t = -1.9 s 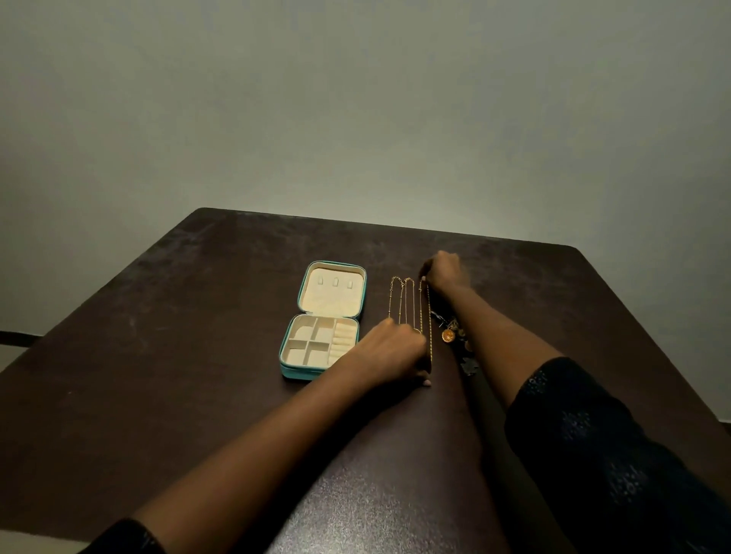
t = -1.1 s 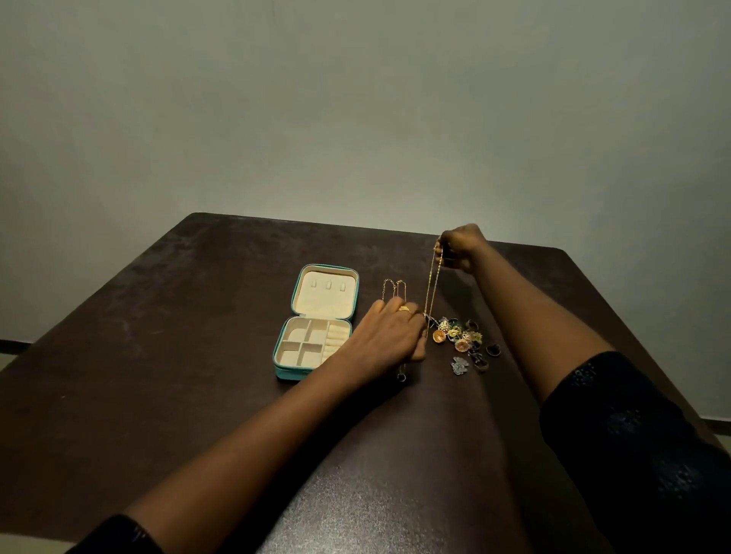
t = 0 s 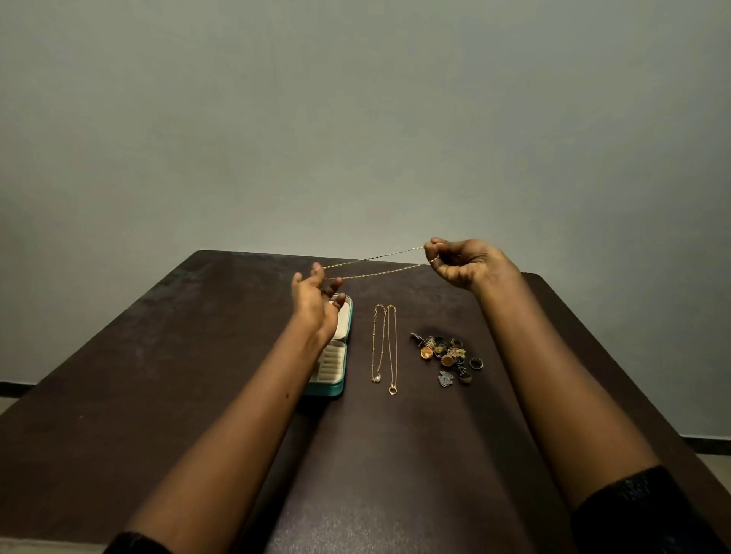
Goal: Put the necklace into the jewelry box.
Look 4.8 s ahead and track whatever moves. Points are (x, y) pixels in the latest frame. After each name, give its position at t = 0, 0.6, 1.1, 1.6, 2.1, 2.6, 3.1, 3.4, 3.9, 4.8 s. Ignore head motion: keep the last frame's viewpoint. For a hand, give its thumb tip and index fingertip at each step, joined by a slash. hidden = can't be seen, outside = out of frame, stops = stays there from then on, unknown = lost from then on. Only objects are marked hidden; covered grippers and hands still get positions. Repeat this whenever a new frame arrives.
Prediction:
teal jewelry box: (330, 346) (330, 346) (330, 346) (330, 346) (330, 346) (330, 346) (308, 344) (306, 345) (307, 346) (327, 340)
gold twisted chain necklace: (377, 265) (383, 279) (374, 287) (355, 292) (331, 302) (314, 312) (317, 316) (315, 319) (310, 323) (312, 326)
left hand: (325, 272)/(307, 269) (374, 258)/(377, 249) (375, 259)/(382, 253) (343, 267)/(347, 261) (307, 298)/(311, 292) (313, 296)/(311, 289) (312, 299)/(319, 298) (318, 309)/(314, 290) (306, 318)/(304, 316) (309, 294)/(316, 295)
right hand: (435, 256)/(429, 245) (391, 269)/(387, 266) (378, 290)/(371, 272) (369, 300)/(369, 293) (348, 316)/(339, 310) (322, 318)/(317, 320) (323, 324)/(321, 327) (321, 327)/(322, 325) (310, 328)/(314, 330) (317, 349)/(310, 348)

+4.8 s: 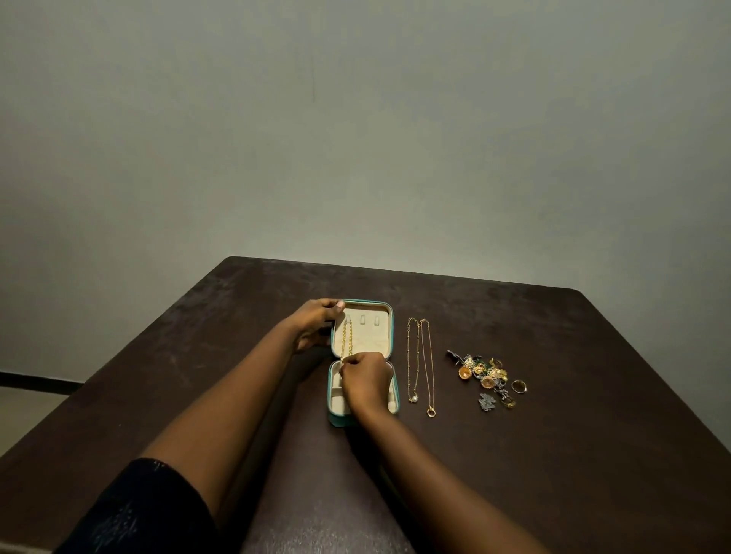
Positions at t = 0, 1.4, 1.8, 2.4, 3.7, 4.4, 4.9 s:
gold twisted chain necklace: (347, 340) (347, 361) stops
gold necklace with ring pendant: (427, 366) (427, 366) (431, 351) (430, 352) (404, 296) (406, 343) (420, 342)
left hand: (344, 307)/(350, 308) (439, 412)/(439, 388) (437, 413)/(434, 390) (432, 398)/(422, 383) (342, 285)/(345, 285) (371, 292)/(388, 289) (405, 304)/(425, 323)
right hand: (352, 365)/(345, 363) (449, 324)/(446, 321) (428, 320)/(426, 313) (433, 316)/(432, 312) (458, 299)/(454, 289) (439, 309)/(430, 304) (421, 308)/(424, 304)

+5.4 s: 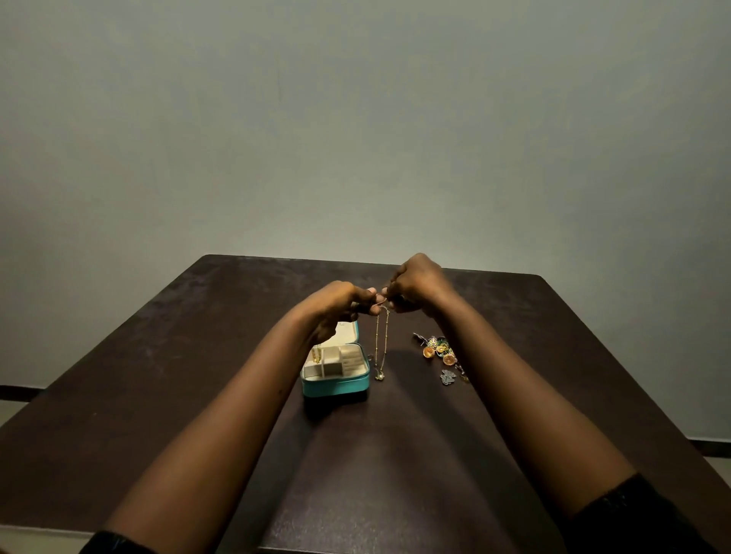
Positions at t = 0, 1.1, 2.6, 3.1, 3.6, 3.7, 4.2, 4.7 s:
gold necklace with ring pendant: (378, 314) (377, 320) (334, 306) (314, 303) (334, 314) (332, 316) (330, 322) (330, 336)
left hand: (373, 293)/(384, 302) (361, 290)/(375, 293) (333, 267)/(344, 270) (329, 272)/(340, 279) (327, 307)/(321, 309) (324, 309)/(319, 310) (319, 311)/(315, 307) (315, 316)/(309, 308)
right hand: (389, 295)/(390, 296) (374, 304)/(370, 291) (352, 320)/(348, 307) (334, 291)/(334, 282) (343, 319)/(335, 312) (345, 320)/(334, 316) (346, 315)/(347, 317) (345, 319)/(347, 315)

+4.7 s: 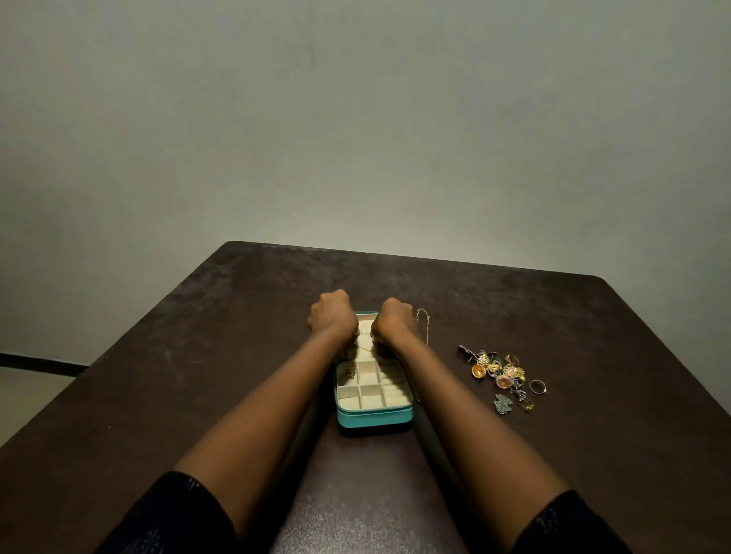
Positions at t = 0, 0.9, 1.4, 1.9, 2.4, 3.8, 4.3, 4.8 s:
gold necklace with pearl pendant: (424, 328) (424, 328) (424, 328) (424, 328) (425, 348) (446, 298) (440, 295) (419, 340)
left hand: (348, 321)/(340, 312) (362, 351)/(358, 348) (370, 337)/(365, 335) (426, 368)/(416, 352) (425, 392)/(412, 360) (391, 310)/(385, 303) (363, 288)/(366, 285) (366, 276)/(380, 269)
right hand: (382, 327)/(383, 321) (387, 339)/(387, 330) (414, 323)/(416, 320) (445, 320)/(446, 317) (425, 312)/(414, 309) (488, 266)/(488, 266) (477, 264)/(478, 262) (447, 291)/(439, 284)

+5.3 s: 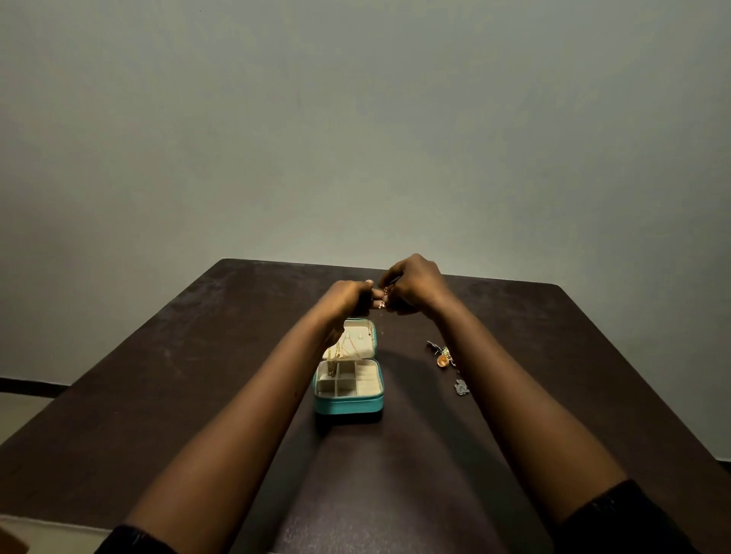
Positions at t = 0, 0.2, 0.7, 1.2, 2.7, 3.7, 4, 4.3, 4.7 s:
gold necklace with pearl pendant: (378, 310) (374, 317) (372, 319) (368, 311) (358, 311) (353, 304) (355, 303) (346, 299) (344, 304)
left hand: (370, 281)/(388, 294) (374, 293)/(389, 306) (377, 283)/(379, 304) (369, 292)/(367, 315) (357, 305)/(359, 318) (363, 295)/(367, 306) (358, 299)/(357, 307) (351, 309)/(351, 311) (348, 321)/(344, 323)
right hand: (392, 297)/(381, 288) (387, 293)/(380, 289) (376, 310)/(364, 293) (390, 302)/(384, 297) (384, 307)/(376, 302) (372, 302)/(363, 296) (371, 307)/(367, 308) (378, 318)/(369, 315) (377, 313)/(370, 313)

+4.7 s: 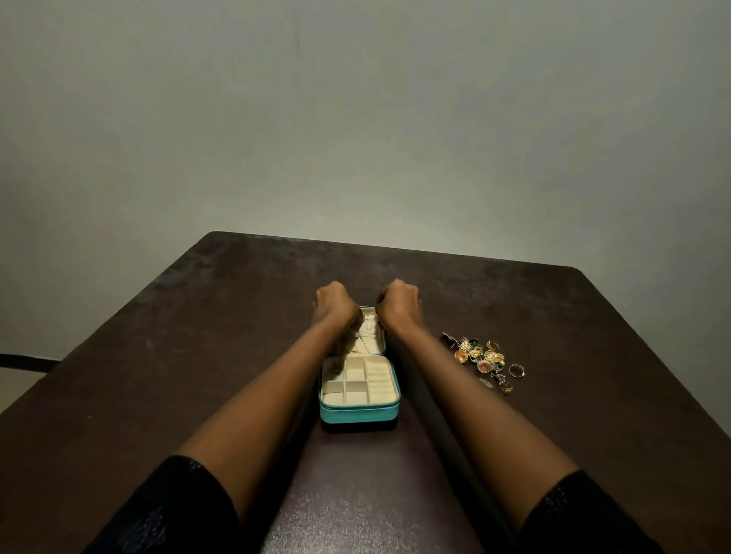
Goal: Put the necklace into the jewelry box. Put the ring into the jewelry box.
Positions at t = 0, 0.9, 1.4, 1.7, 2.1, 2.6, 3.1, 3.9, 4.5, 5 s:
teal jewelry box: (358, 360) (356, 362) (348, 367) (347, 365) (347, 366) (349, 341) (374, 335) (376, 339) stops
gold necklace with pearl pendant: (370, 316) (372, 330) (374, 351) (371, 363) (376, 377) (376, 377) (376, 377) (393, 311) stops
left hand: (356, 310)/(350, 311) (366, 315)/(366, 314) (362, 333)/(360, 328) (344, 322)/(350, 329) (329, 334)/(319, 339) (316, 305)/(330, 301) (339, 292)/(349, 284) (346, 307)/(350, 301) stops
right hand: (388, 302)/(379, 301) (374, 314)/(378, 313) (387, 319)/(383, 316) (379, 322)/(380, 319) (387, 337)/(383, 340) (396, 320)/(389, 310) (403, 323)/(392, 313) (374, 336)/(384, 317) (386, 325)/(384, 316) (460, 316)/(457, 307)

